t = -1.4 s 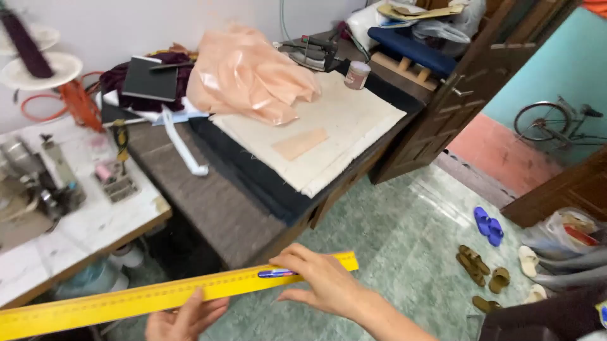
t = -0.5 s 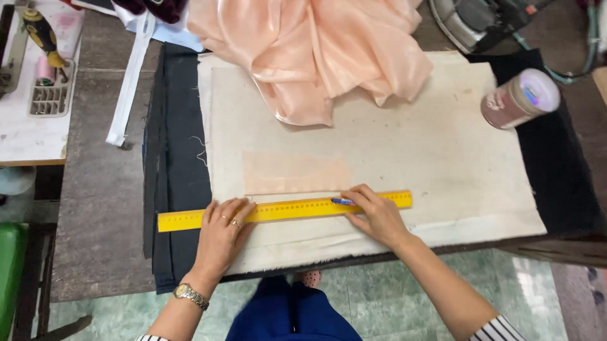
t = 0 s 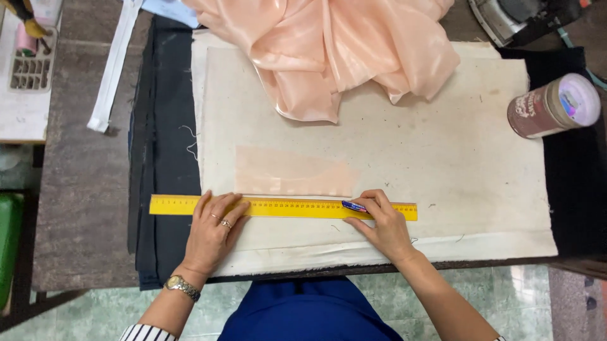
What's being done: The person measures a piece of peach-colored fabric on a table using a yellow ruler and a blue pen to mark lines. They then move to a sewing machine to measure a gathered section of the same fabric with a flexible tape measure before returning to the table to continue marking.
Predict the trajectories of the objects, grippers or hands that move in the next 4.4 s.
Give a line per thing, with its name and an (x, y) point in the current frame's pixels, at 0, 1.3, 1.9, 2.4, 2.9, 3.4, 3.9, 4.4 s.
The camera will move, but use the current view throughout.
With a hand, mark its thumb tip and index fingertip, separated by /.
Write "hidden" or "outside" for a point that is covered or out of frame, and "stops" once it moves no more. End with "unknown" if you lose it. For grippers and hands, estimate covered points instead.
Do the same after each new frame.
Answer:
blue pen: (362, 208) (384, 174) stops
blue pen cap: (353, 206) (364, 168) stops
left hand: (247, 217)/(249, 205) (240, 194)/(231, 195) (242, 193)/(233, 196) (238, 194)/(230, 197) (236, 195)/(229, 195) (235, 198)/(236, 194) (240, 207)/(247, 200) (250, 215)/(247, 196)
right hand: (348, 219)/(354, 204) (347, 195)/(355, 196) (350, 196)/(350, 198) (347, 200)/(347, 202) (349, 200)/(349, 202) (349, 200)/(350, 195) (350, 206)/(344, 202) (341, 218)/(344, 202)

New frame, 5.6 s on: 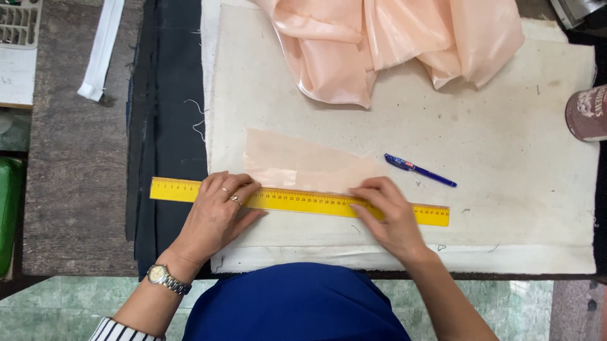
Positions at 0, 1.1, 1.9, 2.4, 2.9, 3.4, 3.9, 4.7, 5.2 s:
yellow ruler: (299, 202) (297, 202) (300, 216) stops
small peach fabric piece: (311, 165) (311, 165) (308, 158) (309, 156) (311, 158) (312, 160) (313, 161) (317, 155) (317, 154)
left hand: (259, 210)/(259, 186) (234, 190)/(228, 187) (313, 191)/(316, 187) (313, 192)/(315, 188) (314, 192)/(316, 188) (315, 191)/(317, 186) (315, 190)/(317, 186) (326, 191)/(321, 184) (322, 189)/(319, 183)
right hand: (354, 206)/(351, 192) (396, 195)/(397, 198) (328, 197)/(328, 194) (331, 197)/(333, 196) (351, 199)/(351, 199) (374, 201)/(375, 200) (380, 203)/(383, 202) (344, 193)/(341, 189) (341, 192)/(339, 186)

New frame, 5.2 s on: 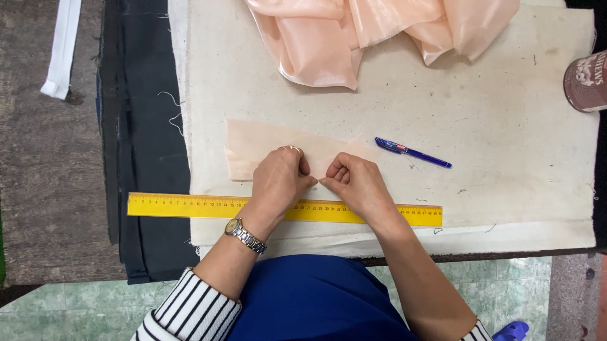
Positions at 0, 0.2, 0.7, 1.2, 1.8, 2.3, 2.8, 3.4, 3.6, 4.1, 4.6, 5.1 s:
yellow ruler: (289, 210) (289, 210) (289, 210) (289, 210) (289, 210) (289, 210) (289, 210) (284, 210) (285, 209) (283, 261) outside outside
blue pen: (413, 152) (413, 152) (413, 152) (413, 152) (413, 152) (413, 152) (413, 152) (413, 152) (413, 152) (413, 152) (422, 144) (359, 146)
blue pen cap: (390, 145) (390, 145) (390, 145) (390, 145) (390, 145) (390, 145) (390, 145) (390, 145) (390, 145) (390, 145) (400, 139) (338, 134)
left hand: (308, 181)/(305, 175) (305, 181)/(303, 174) (294, 180)/(291, 175) (271, 180)/(269, 175) (242, 181)/(238, 175) (230, 184)/(231, 176) (224, 185)/(224, 179) (228, 184)/(226, 177) (223, 169)/(216, 172) (215, 266)/(227, 244) outside (207, 325)/(218, 330)
right hand: (328, 183)/(326, 177) (327, 184)/(327, 178) (326, 184)/(328, 177) (324, 186)/(327, 180) (326, 185)/(328, 179) (326, 185)/(329, 179) (327, 184)/(330, 178) (346, 211)/(353, 195) (352, 222)/(355, 203) (364, 256)/(364, 249) (425, 152)/(424, 144) (356, 153)/(349, 161)

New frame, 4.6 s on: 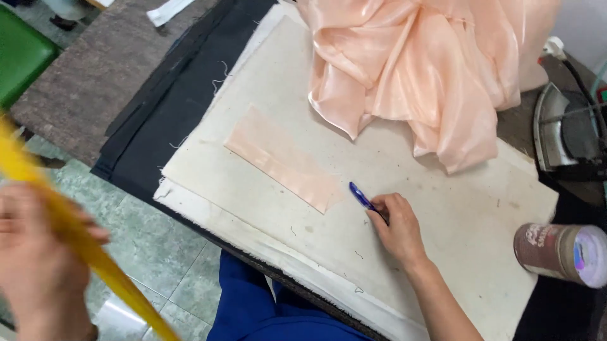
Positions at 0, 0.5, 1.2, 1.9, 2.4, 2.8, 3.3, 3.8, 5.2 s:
yellow ruler: (81, 242) (108, 242) outside outside outside outside outside outside outside
blue pen: (373, 207) (325, 171) (233, 74) outside (231, 6) outside outside outside outside
blue pen cap: (358, 194) (312, 154) (206, 63) (201, 63) (201, 63) (201, 63) (201, 63) (201, 63) hidden
white zipper strip: (171, 9) (171, 9) (171, 9) (171, 9) outside outside outside outside outside
left hand: (23, 186)/(49, 198) (114, 223)/(118, 235) outside outside unknown
right hand: (371, 213)/(373, 207) (314, 170)/(308, 177) (200, 63)/(223, 93) outside (206, 9)/(220, 17) outside outside outside outside

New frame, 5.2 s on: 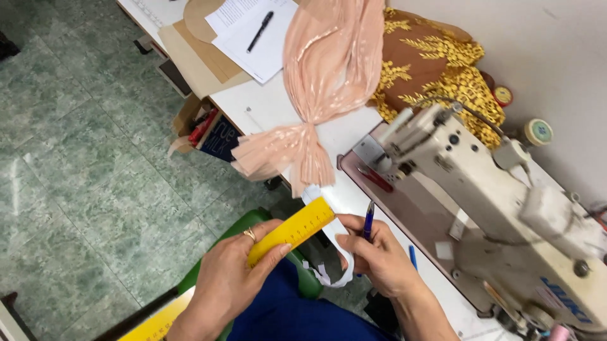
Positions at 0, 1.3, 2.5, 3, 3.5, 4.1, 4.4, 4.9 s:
yellow ruler: (266, 248) (232, 115) (239, 128) (248, 134) (244, 135) (277, 93) (295, 129) (295, 129)
blue pen: (368, 225) (342, 114) (341, 116) stops
white zipper strip: (337, 235) (325, 118) (326, 127) (326, 125) (325, 126) (326, 124) stops
left hand: (285, 247)/(279, 223) (297, 111)/(290, 102) (304, 116)/(297, 109) (307, 117)/(299, 109) (307, 116)/(299, 107) (295, 97)/(281, 90) (296, 134)/(292, 118) (293, 136)/(291, 120)
right hand: (337, 237)/(324, 222) (320, 117)/(327, 125) (324, 120)/(329, 124) (320, 123)/(321, 122) (322, 126)/(324, 124) (325, 124)/(327, 127) (325, 122)/(328, 128) (323, 120)/(324, 125)

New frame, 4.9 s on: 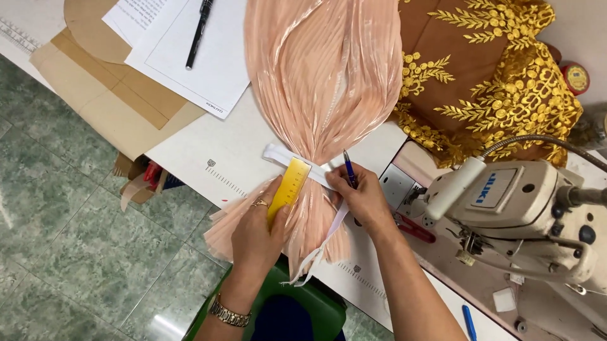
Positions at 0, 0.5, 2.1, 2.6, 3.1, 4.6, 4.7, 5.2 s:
yellow ruler: (285, 196) (286, 194) hidden hidden hidden outside outside outside
blue pen: (350, 171) (351, 171) outside outside outside outside outside outside
white zipper strip: (324, 178) (324, 177) outside outside outside outside stops
right hand: (324, 176)/(327, 182) (324, 175)/(328, 179) outside outside outside outside outside outside

